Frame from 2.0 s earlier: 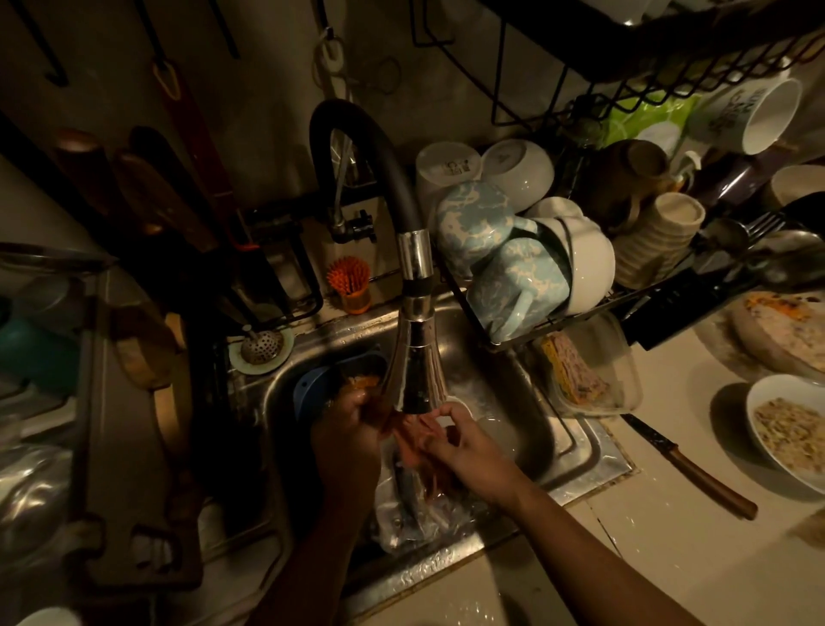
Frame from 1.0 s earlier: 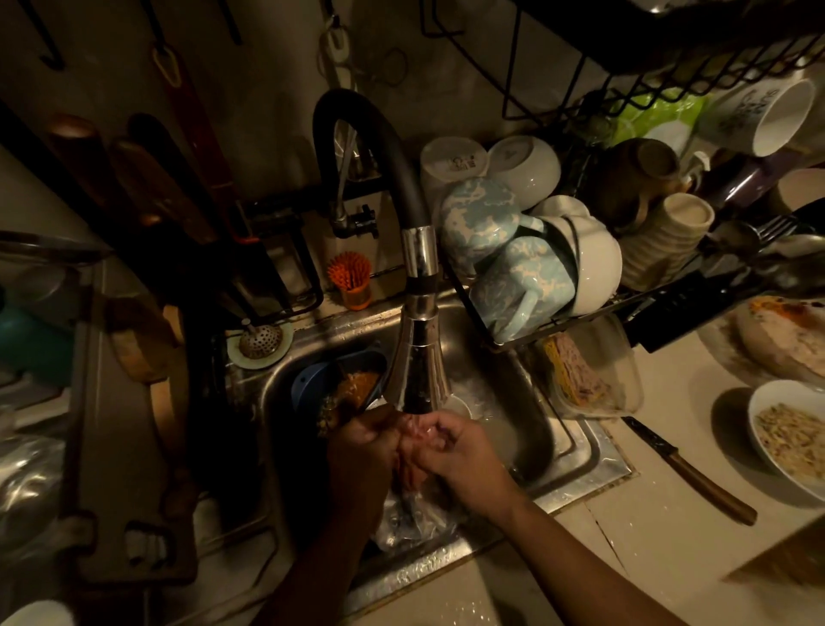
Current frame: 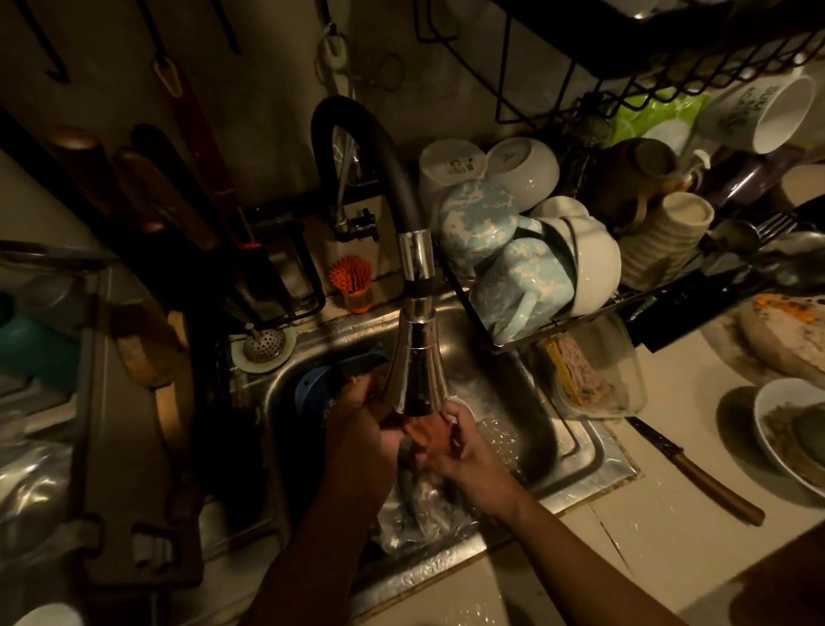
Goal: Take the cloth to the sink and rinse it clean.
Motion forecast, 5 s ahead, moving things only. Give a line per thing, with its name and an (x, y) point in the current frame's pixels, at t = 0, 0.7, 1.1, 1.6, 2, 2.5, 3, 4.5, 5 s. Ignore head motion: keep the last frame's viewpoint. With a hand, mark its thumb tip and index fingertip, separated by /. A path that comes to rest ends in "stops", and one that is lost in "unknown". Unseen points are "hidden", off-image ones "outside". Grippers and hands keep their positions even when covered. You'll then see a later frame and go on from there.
small orange-pink cloth: (427, 432) (415, 452) (427, 455) (421, 452) (431, 456) (432, 448) (425, 451) (420, 456) (427, 446)
left hand: (409, 410)/(410, 380) (407, 439)/(421, 432) (423, 435)/(438, 441) (402, 427)/(422, 434) (409, 428)/(429, 445) (420, 432)/(437, 440) (414, 438)/(432, 426) (413, 427)/(435, 440) (407, 429)/(419, 414)
right hand: (417, 455)/(428, 414) (424, 446)/(414, 434) (433, 438)/(431, 428) (423, 452)/(419, 438) (434, 449)/(426, 434) (440, 438)/(432, 421) (434, 443)/(429, 435) (428, 426)/(424, 426) (449, 441)/(453, 432)

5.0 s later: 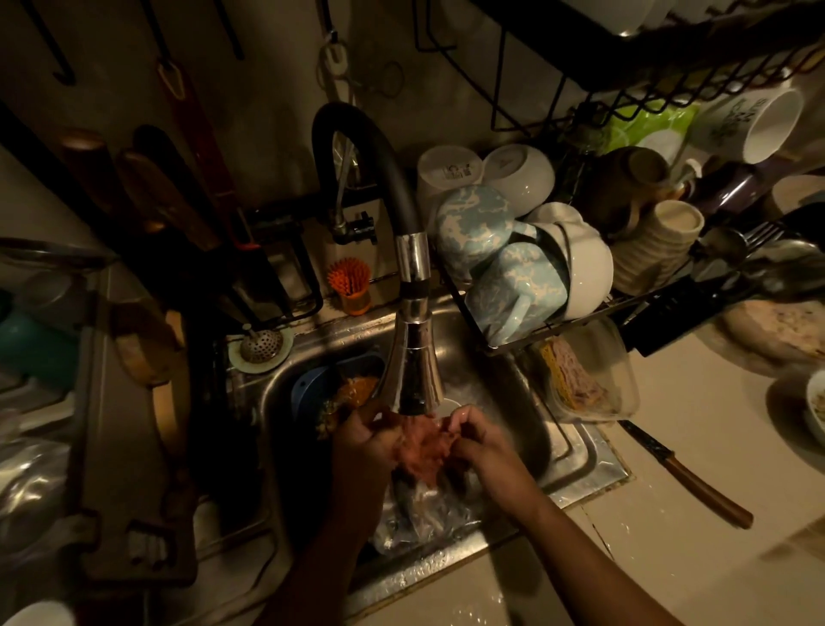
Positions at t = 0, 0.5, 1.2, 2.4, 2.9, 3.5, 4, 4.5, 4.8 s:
small orange-pink cloth: (421, 447) (407, 427) (414, 445) (401, 444) (399, 450) (406, 455) (397, 453) (397, 459) (403, 444)
left hand: (402, 430)/(414, 414) (362, 394)/(375, 399) (395, 442)/(401, 409) (387, 428)/(406, 429) (397, 427)/(401, 425) (394, 439)/(406, 440) (386, 440)/(395, 440) (388, 443)/(401, 454) (389, 435)/(399, 422)
right hand: (443, 442)/(448, 434) (424, 424)/(423, 411) (431, 438)/(429, 396) (408, 443)/(403, 427) (414, 440)/(410, 433) (419, 451)/(411, 431) (410, 446)/(403, 426) (415, 452)/(405, 434) (426, 434)/(421, 418)

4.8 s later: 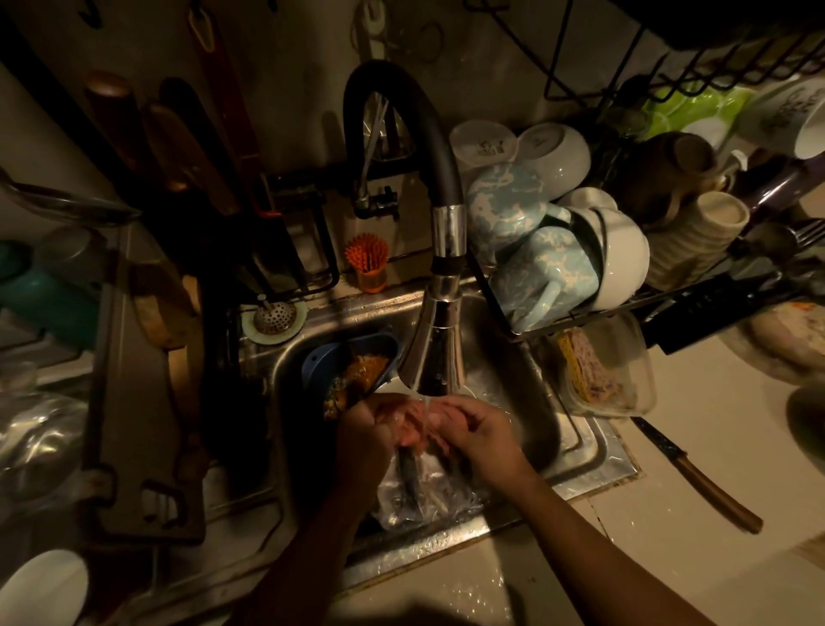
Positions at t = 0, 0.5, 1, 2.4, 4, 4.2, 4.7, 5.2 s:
small orange-pink cloth: (414, 425) (435, 418) (411, 433) (416, 418) (425, 429) (430, 430) (437, 435) (428, 443)
left hand: (400, 415)/(411, 403) (428, 429)/(434, 439) (419, 429)/(423, 409) (402, 409)/(417, 402) (425, 445)/(407, 398) (422, 407)/(425, 416) (423, 442)/(430, 415) (410, 422)/(424, 430)
right hand: (437, 417)/(433, 400) (439, 419)/(431, 400) (409, 423)/(394, 408) (422, 418)/(421, 414) (435, 412)/(427, 405) (423, 428)/(418, 416) (435, 426)/(428, 409) (430, 448)/(426, 439)

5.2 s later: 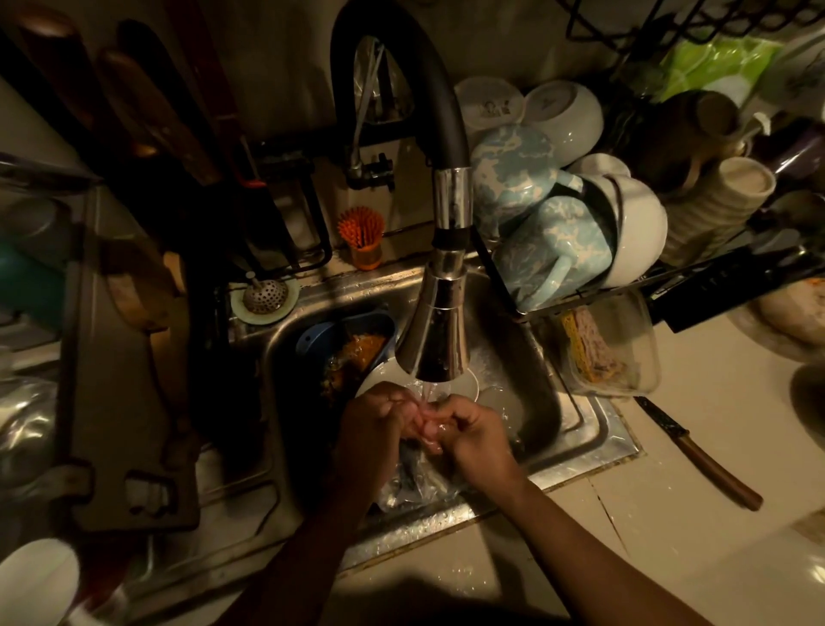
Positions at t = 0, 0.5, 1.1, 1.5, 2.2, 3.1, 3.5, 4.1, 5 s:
small orange-pink cloth: (427, 426) (408, 417) (425, 408) (424, 411) (409, 409) (419, 409) (413, 403) (415, 412) (420, 407)
left hand: (409, 405)/(423, 414) (404, 411)/(415, 404) (436, 415)/(440, 409) (396, 400)/(415, 394) (394, 408)/(412, 401) (403, 400)/(424, 417) (400, 395)/(410, 402) (400, 406)/(420, 408) (388, 398)/(403, 390)
right hand: (429, 431)/(425, 422) (414, 410)/(422, 421) (431, 388)/(425, 387) (420, 407)/(414, 397) (416, 404)/(411, 390) (427, 409)/(413, 402) (417, 408)/(415, 385) (422, 412)/(418, 415) (416, 411)/(415, 405)

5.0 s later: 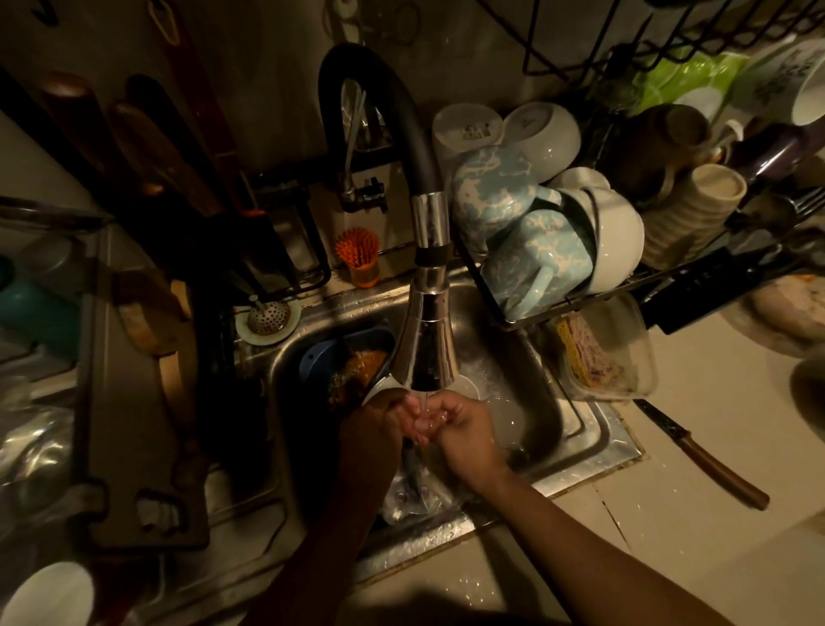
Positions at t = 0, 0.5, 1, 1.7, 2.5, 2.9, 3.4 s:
small orange-pink cloth: (420, 418) (416, 422) (414, 417) (415, 422) (413, 419) (403, 418) (399, 423)
left hand: (389, 411)/(403, 402) (408, 427)/(420, 427) (422, 421)/(410, 393) (407, 419)/(415, 414) (396, 412)/(403, 399) (392, 415)/(403, 401) (384, 411)/(396, 417)
right hand: (417, 422)/(416, 417) (420, 422)/(415, 419) (420, 424)/(419, 408) (427, 420)/(423, 429) (414, 421)/(418, 417) (408, 407)/(404, 408) (407, 429)/(402, 424)

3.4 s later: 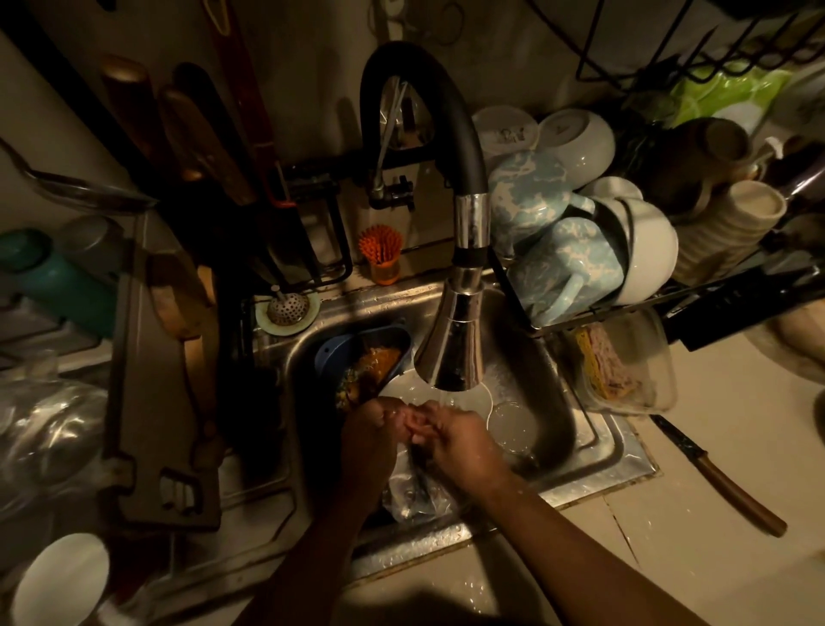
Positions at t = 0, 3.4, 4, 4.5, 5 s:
small orange-pink cloth: (412, 422) (447, 402) (428, 414) (390, 422) (378, 420)
left hand: (399, 409)/(409, 415) (423, 239)/(440, 223) (419, 418)/(428, 397) (375, 410)/(391, 413) (363, 421)/(381, 421)
right hand: (420, 428)/(415, 423) (456, 385)/(448, 379) (433, 394)/(416, 389) (389, 422)/(379, 406) (382, 419)/(366, 388)

